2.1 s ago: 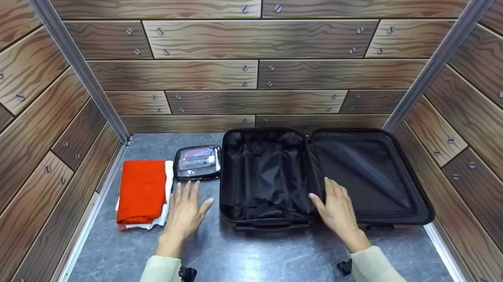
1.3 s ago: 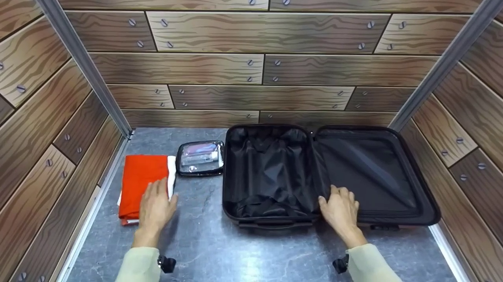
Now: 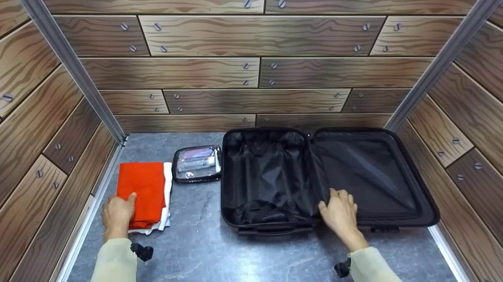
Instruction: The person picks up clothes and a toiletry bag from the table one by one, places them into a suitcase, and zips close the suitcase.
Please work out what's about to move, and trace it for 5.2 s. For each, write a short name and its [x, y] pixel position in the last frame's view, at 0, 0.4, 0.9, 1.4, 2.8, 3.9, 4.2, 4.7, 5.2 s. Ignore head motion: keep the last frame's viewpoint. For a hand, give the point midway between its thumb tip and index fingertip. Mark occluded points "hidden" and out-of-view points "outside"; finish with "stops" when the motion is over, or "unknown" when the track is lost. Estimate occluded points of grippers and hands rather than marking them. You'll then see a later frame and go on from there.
red folded garment: [141, 193] [142, 193] [145, 191] [149, 186] [247, 165] [250, 177] stops
left hand: [137, 199] [138, 198] [143, 189] [149, 185] [246, 155] [243, 173] [246, 173] [262, 192] [260, 192]

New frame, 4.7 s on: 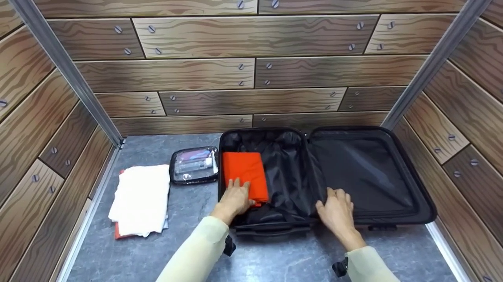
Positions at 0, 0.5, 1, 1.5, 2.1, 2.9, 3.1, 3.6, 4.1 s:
left hand: [259, 192] [258, 192] [257, 192] [238, 179] [182, 179] [140, 204] [136, 208] [134, 209] unknown

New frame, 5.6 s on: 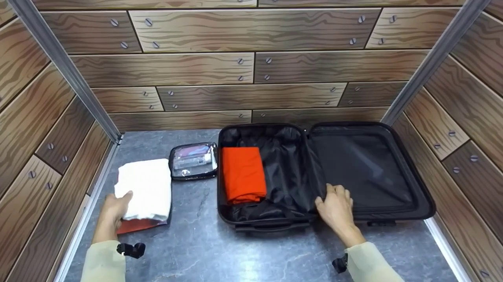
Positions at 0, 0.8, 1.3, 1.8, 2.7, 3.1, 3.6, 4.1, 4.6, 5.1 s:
white folded garment: [145, 189] [148, 192] [148, 183] [158, 169] [235, 162] [254, 167] [247, 171] stops
left hand: [132, 194] [141, 196] [145, 183] [159, 174] [230, 159] [248, 161] [238, 167] [254, 182] [251, 187] [250, 185]

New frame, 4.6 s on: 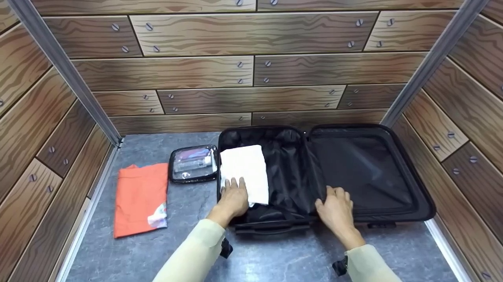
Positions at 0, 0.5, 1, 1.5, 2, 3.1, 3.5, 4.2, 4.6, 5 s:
coral folded garment with print: [141, 200] [141, 200] [141, 200] [141, 200] [141, 200] [142, 197] [146, 197] [146, 193] [147, 189] [150, 178]
left hand: [251, 189] [250, 188] [234, 183] [184, 179] [141, 197] [134, 207] [137, 203] [142, 197] [143, 188] [148, 174]

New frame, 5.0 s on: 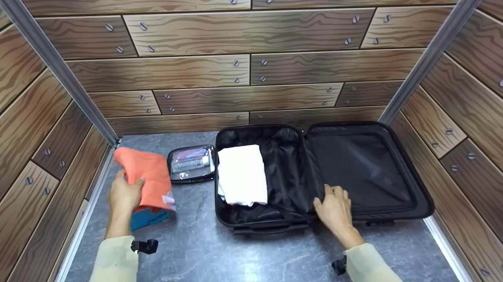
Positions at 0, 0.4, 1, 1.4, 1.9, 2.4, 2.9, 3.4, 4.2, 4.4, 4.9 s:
coral folded garment with print: [147, 179] [166, 160] [220, 152] [254, 161] [245, 173] [246, 175] stops
left hand: [145, 175] [165, 158] [219, 149] [247, 156] [235, 170] [240, 174] [247, 183] [249, 189] [239, 186] [232, 183] [194, 180]

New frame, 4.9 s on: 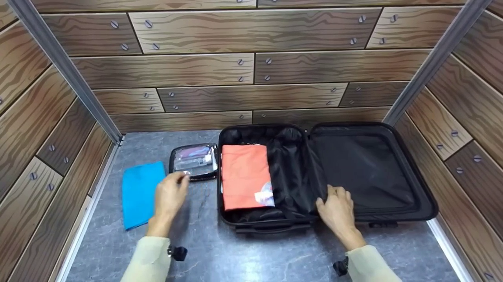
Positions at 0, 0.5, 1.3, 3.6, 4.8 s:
blue folded garment: [145, 194] [145, 194] [147, 203] hidden [208, 161]
left hand: [196, 179] [171, 195] [171, 217] unknown

